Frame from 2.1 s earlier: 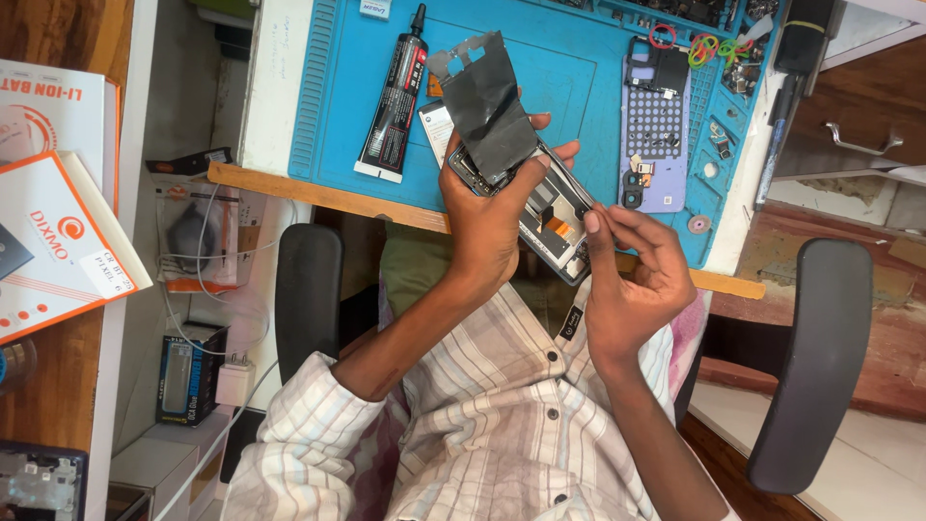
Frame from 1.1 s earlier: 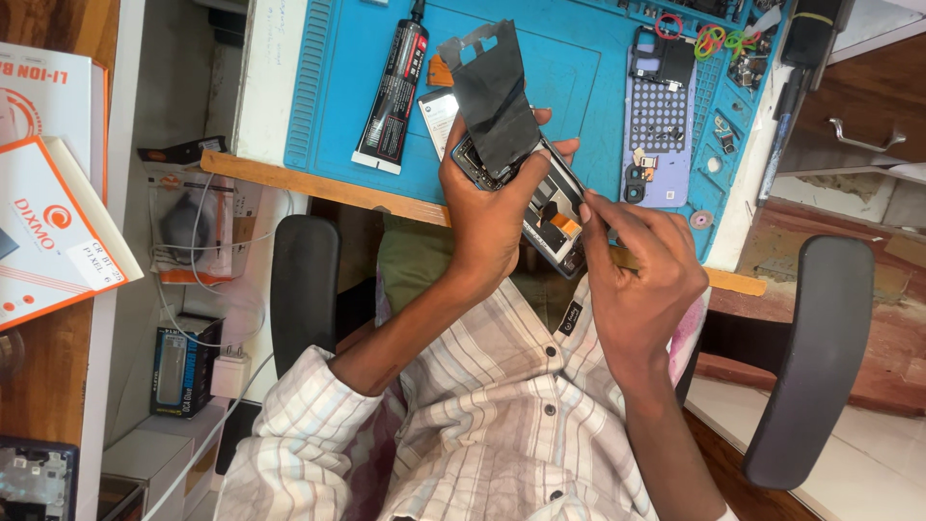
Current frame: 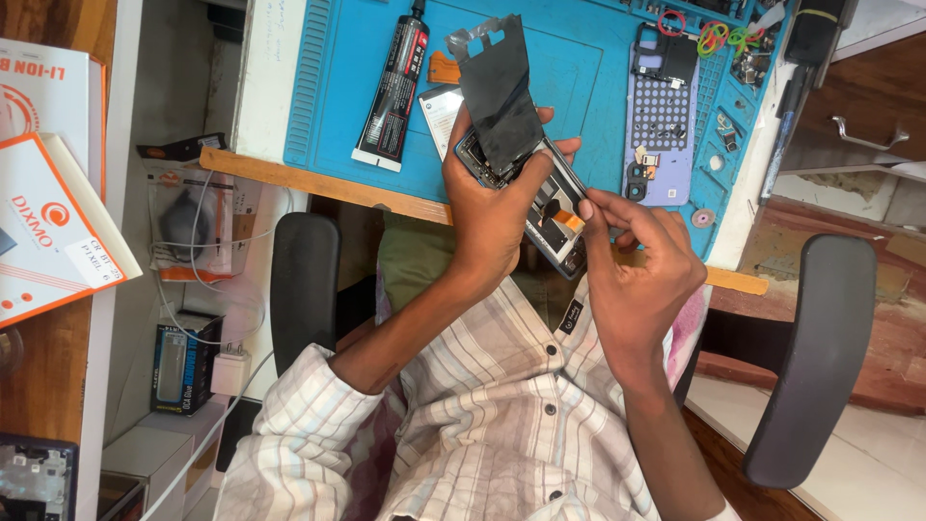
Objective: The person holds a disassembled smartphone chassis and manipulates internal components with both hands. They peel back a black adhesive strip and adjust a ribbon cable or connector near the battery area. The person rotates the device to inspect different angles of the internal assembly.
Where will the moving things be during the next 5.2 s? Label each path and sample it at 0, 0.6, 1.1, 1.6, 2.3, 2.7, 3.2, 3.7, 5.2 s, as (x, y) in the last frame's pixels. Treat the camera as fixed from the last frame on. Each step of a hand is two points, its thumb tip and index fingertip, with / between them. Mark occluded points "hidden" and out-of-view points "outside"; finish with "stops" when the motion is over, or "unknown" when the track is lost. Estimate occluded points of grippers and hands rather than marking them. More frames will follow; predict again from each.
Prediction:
left hand: (548, 153)/(516, 96) (547, 153)/(519, 98) (545, 151)/(517, 96) (542, 154)/(515, 100) (541, 154)/(511, 94) (538, 151)/(509, 93) (537, 152)/(512, 101) (543, 157)/(513, 97) (527, 131)/(534, 104)
right hand: (584, 205)/(597, 190) (588, 211)/(598, 188) (587, 210)/(583, 187) (581, 205)/(584, 195) (593, 196)/(589, 180) (580, 200)/(580, 178) (583, 221)/(582, 186) (576, 197)/(583, 187) (557, 168)/(582, 178)

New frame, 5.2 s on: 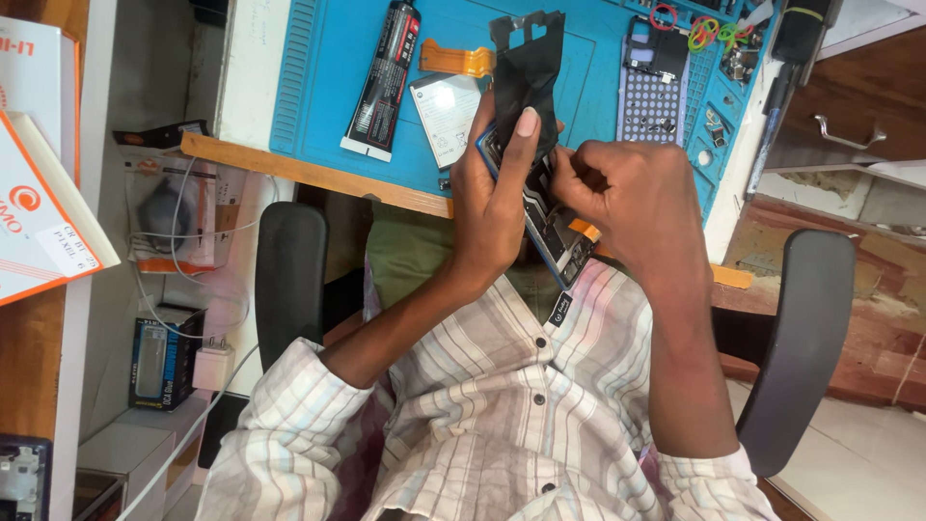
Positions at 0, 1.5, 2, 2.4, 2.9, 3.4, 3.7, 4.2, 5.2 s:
right hand: (556, 159)/(579, 170) (573, 224)/(564, 172) (560, 187)/(563, 168) (568, 213)/(573, 181) (558, 180)/(568, 178) (560, 186)/(573, 187) (574, 180)/(566, 179) (569, 181)/(569, 177) (578, 238)/(566, 175)

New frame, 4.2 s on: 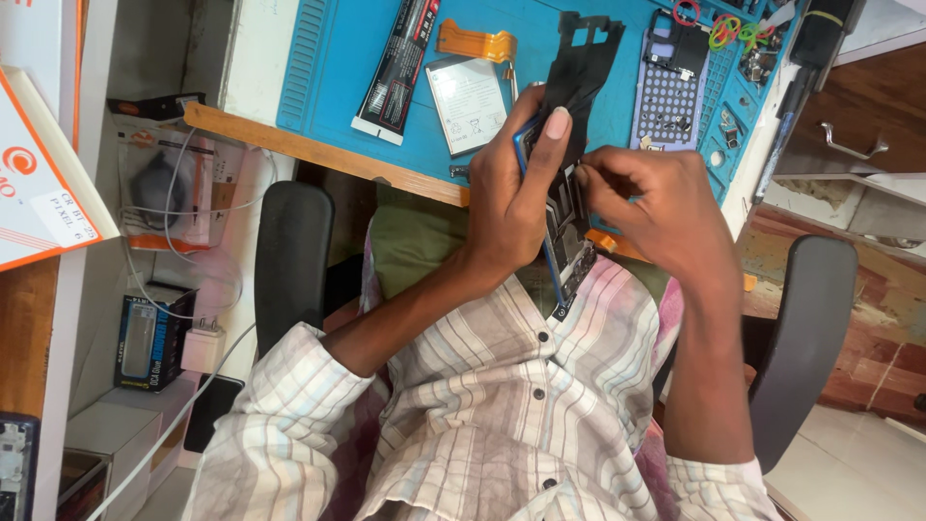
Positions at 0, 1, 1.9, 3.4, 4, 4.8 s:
disassembled smartphone chassis: (561, 194) (555, 185) (546, 179) (539, 173) (538, 172) (550, 196)
left hand: (557, 118)/(564, 93) (552, 101)/(541, 80) (531, 81)/(554, 88) (513, 73)/(548, 81) (518, 76)/(546, 73) (531, 97)/(584, 97)
right hand: (587, 175)/(586, 171) (591, 234)/(583, 169) (584, 235)/(581, 178) (584, 223)/(573, 171) (577, 221)/(574, 172) (600, 173)/(624, 169)

